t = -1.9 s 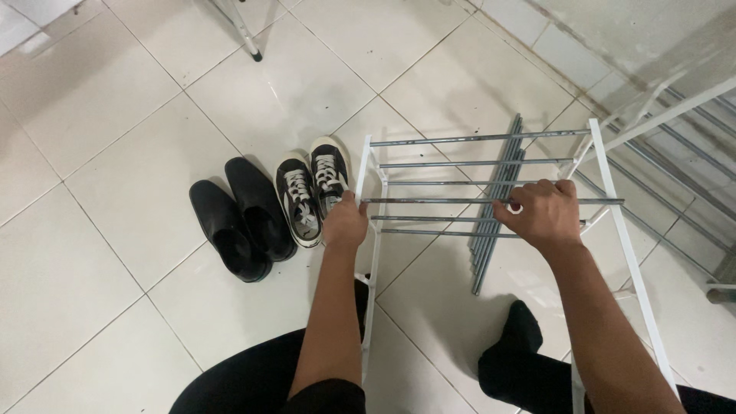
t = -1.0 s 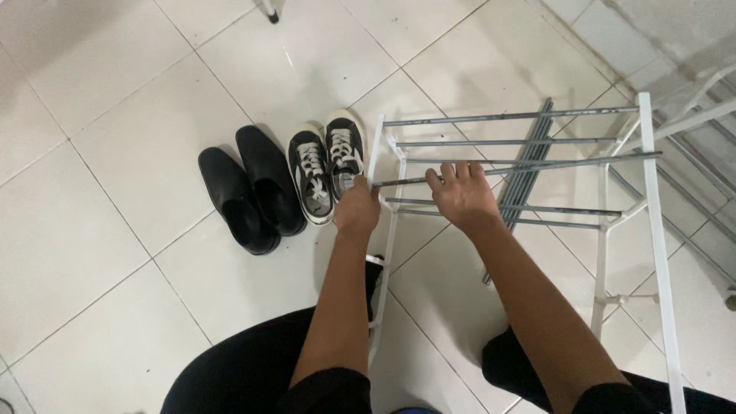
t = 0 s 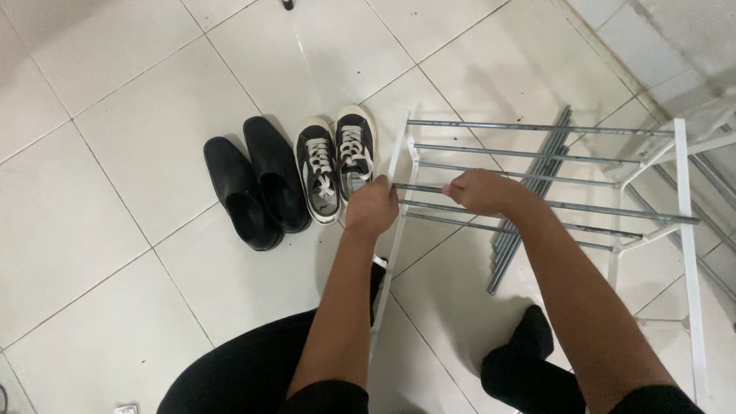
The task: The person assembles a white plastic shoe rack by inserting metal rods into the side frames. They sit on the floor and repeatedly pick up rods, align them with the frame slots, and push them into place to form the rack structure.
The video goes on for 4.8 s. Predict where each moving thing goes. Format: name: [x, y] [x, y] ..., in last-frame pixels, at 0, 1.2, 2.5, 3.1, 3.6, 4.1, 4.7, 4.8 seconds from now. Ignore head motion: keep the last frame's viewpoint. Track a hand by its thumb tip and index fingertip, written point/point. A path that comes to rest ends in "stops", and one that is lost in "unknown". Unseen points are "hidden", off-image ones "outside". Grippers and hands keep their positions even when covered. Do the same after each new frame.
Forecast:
white plastic shoe rack with metal bars: [527, 230] [520, 220] [527, 225] [525, 229] [522, 232] [514, 243] [505, 249] [503, 247]
grey metal rod: [543, 204] [533, 189] [540, 194] [537, 200] [539, 201] [532, 196] [514, 197] [509, 194]
left hand: [394, 189]/[384, 192] [386, 185]/[374, 193] [395, 180]/[386, 185] [404, 184]/[388, 190] [397, 181]/[387, 188] [404, 180]/[388, 187] [398, 181]/[384, 175] [413, 192]/[403, 152]
right hand: [441, 188]/[461, 203] [448, 188]/[469, 187] [450, 185]/[470, 185] [469, 178]/[483, 197] [489, 198]/[512, 204] [503, 190]/[517, 200] [641, 221]/[628, 227] [633, 219]/[627, 222]

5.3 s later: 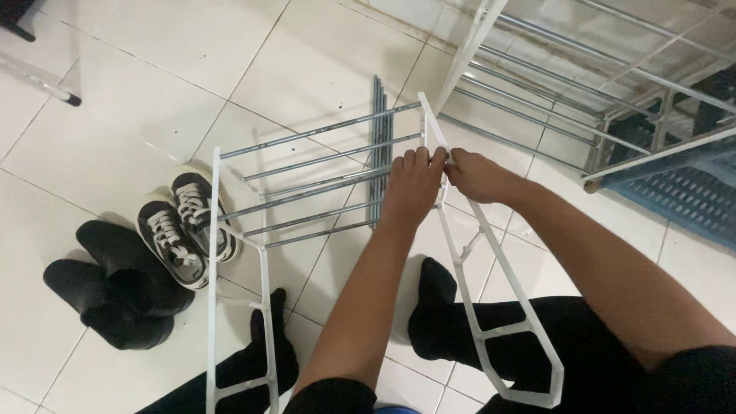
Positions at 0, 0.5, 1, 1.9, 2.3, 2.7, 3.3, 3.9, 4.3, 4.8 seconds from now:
grey metal rod: [333, 187] [324, 184] [322, 186] [319, 188] [334, 184] [319, 189] [320, 197] [320, 195] [329, 195] [338, 190]
left hand: [433, 172]/[438, 150] [435, 159]/[421, 155] [424, 152]/[416, 154] [419, 159]/[410, 156] [232, 202]/[175, 207] [235, 222]/[215, 243] [235, 211]/[212, 228] [240, 210]/[219, 227] [242, 211]/[218, 231] [240, 239]/[227, 244]
right hand: [446, 165]/[453, 169] [440, 154]/[448, 158] [428, 154]/[435, 157] [425, 159]/[436, 162] [400, 157]/[436, 148] [395, 157]/[431, 162] [414, 164]/[433, 167] [412, 166]/[441, 165] [384, 193]/[414, 169] [423, 217]/[448, 176]

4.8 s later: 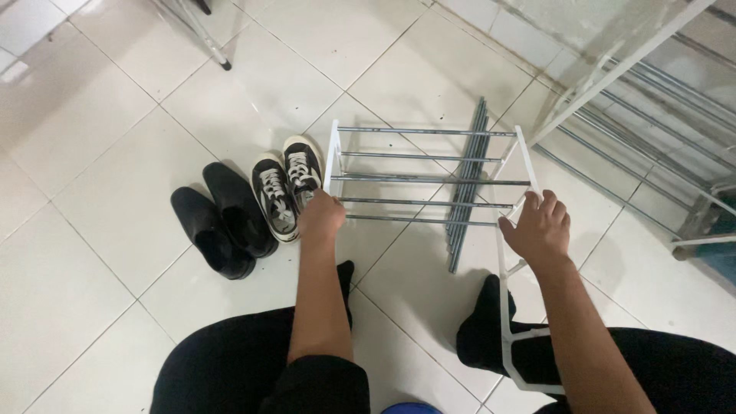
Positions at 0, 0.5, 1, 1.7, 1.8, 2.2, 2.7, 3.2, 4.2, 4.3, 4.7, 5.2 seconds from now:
white plastic shoe rack with metal bars: [428, 224] [428, 217] [437, 208] [426, 189] [428, 186] [432, 185] [432, 185] [432, 185] [432, 185] [432, 185] [438, 193] [440, 192]
grey metal rod: [431, 179] [427, 168] [435, 149] [418, 140] [424, 137] [426, 137] [426, 137] [426, 137] [426, 137] [426, 137] [432, 147] [436, 149]
grey metal rod: hidden hidden hidden hidden hidden [448, 159] [454, 172] [430, 228] [470, 235] [461, 240] [495, 245] [497, 249]
left hand: [336, 199]/[322, 201] [392, 244]/[359, 232] [360, 226]/[319, 211] [367, 221]/[330, 197] [368, 225]/[331, 201] [397, 249]/[376, 221] [396, 256]/[376, 232] [391, 269]/[383, 245] [396, 248]/[388, 242] [395, 246]/[385, 239] [363, 248]/[356, 234] [369, 287]/[357, 265]
right hand: [501, 224]/[537, 192] [555, 249]/[556, 240] [559, 214]/[578, 189] [523, 198]/[534, 174] [502, 209]/[510, 182] [454, 246]/[457, 237] [432, 247]/[439, 243] [410, 305]/[424, 295] [493, 240]/[506, 231] [480, 241]/[492, 239] [509, 253]/[519, 253] [507, 262]/[514, 261]

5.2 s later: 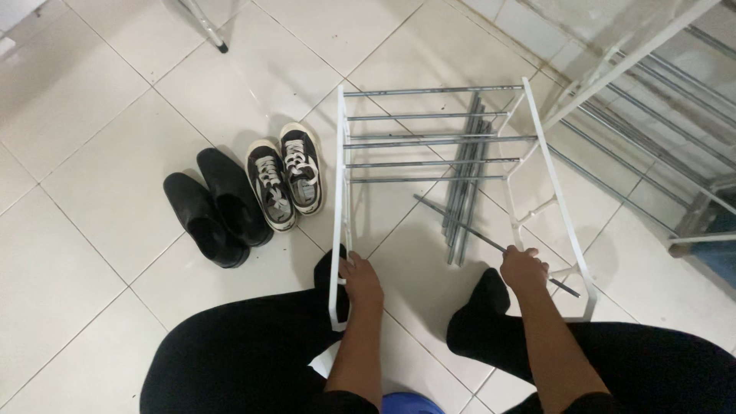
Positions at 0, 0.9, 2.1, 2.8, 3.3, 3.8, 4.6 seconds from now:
white plastic shoe rack with metal bars: [443, 186] [471, 159] [495, 145] [437, 156] [454, 171] [458, 171] [469, 177]
grey metal rod: [440, 143] [466, 108] [469, 175] [438, 206] [434, 180] [439, 181] [459, 195]
grey metal rod: [497, 245] [566, 239] [544, 170] [499, 182] [483, 192] [493, 196] [517, 213]
left hand: [368, 278]/[357, 256] [381, 239]/[340, 228] [378, 147]/[364, 133] [337, 165]/[323, 162] [322, 164]/[312, 156] [331, 157]/[321, 153] [363, 175]/[349, 168]
right hand: [507, 257]/[513, 257] [577, 253]/[585, 250] [556, 188]/[557, 179] [495, 192]/[513, 190] [481, 202]/[505, 211] [489, 206]/[513, 221] [448, 203]/[455, 187]

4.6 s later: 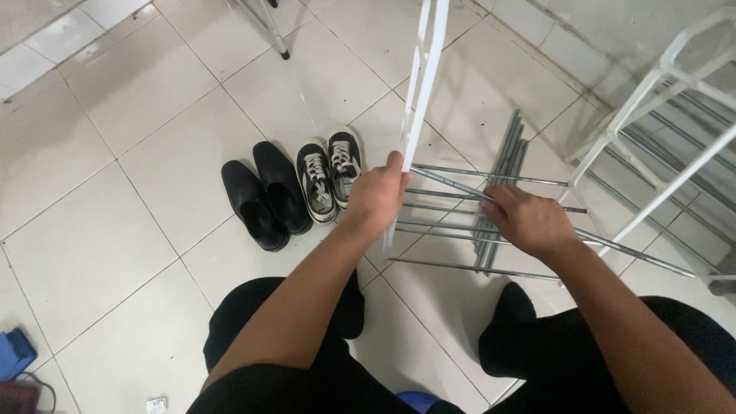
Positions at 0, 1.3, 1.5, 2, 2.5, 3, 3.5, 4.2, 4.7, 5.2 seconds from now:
white plastic shoe rack with metal bars: [506, 184] [489, 192] [492, 196] [500, 199] [511, 201] [506, 194] [505, 187] [504, 192] [506, 193] [499, 194]
grey metal rod: [495, 200] [476, 204] [477, 210] [487, 210] [494, 208] [494, 207] [496, 199] [496, 205] [497, 205] [491, 206]
grey metal rod: [550, 222] [491, 227] [497, 232] [505, 241] [501, 243] [510, 243] [524, 221] [514, 229] [514, 241] [506, 230]
left hand: [407, 175]/[394, 168] [382, 173]/[373, 170] [383, 178]/[373, 172] [394, 185]/[383, 181] [397, 185]/[386, 180] [401, 188]/[390, 183] [401, 175]/[393, 172] [396, 178]/[386, 174] [400, 175]/[392, 176] [395, 173]/[386, 171]
right hand: [485, 206]/[492, 193] [423, 193]/[437, 203] [424, 190]/[441, 214] [413, 188]/[422, 197] [418, 194]/[429, 197] [431, 191]/[447, 213] [428, 187]/[441, 193] [424, 193]/[435, 194] [435, 186]/[452, 216] [427, 187]/[441, 196]

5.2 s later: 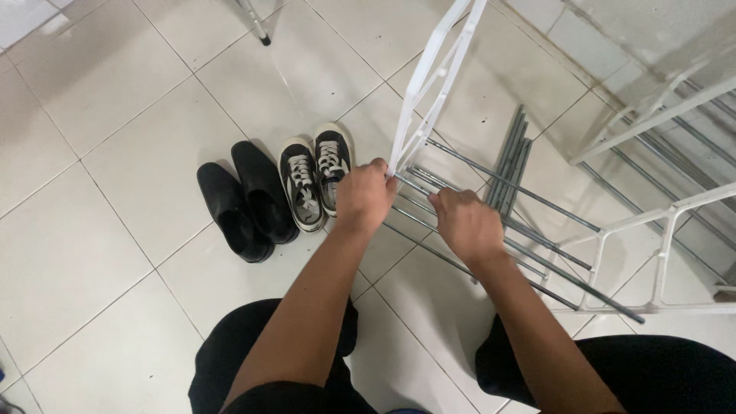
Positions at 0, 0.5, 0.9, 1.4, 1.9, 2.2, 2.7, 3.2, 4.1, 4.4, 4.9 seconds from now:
white plastic shoe rack with metal bars: [512, 205] [508, 205] [508, 207] [507, 207] [508, 210] [507, 205] [509, 201] [519, 195] [526, 194] [510, 179] [518, 179]
grey metal rod: [503, 219] [499, 220] [499, 221] [496, 221] [499, 223] [498, 218] [498, 221] [497, 210] [514, 215] [506, 205] [506, 204]
grey metal rod: [519, 247] [512, 249] [510, 251] [506, 248] [510, 246] [508, 240] [495, 247] [493, 233] [497, 230] [475, 223] [494, 199]
left hand: [393, 179]/[383, 177] [391, 178]/[380, 171] [392, 177]/[381, 168] [392, 171]/[380, 164] [395, 173]/[383, 166] [392, 167]/[380, 163] [386, 164]/[375, 159] [392, 164]/[379, 157] [405, 182]/[380, 172] [535, 280]/[561, 237] [609, 280]/[579, 259]
right hand: [430, 197]/[446, 205] [428, 187]/[437, 213] [427, 185]/[437, 212] [423, 193]/[439, 203] [427, 190]/[439, 208] [446, 208]/[471, 214] [450, 201]/[460, 230] [549, 259]/[559, 273] [624, 299]/[624, 293] [608, 288]/[608, 282] [650, 279]/[612, 277]

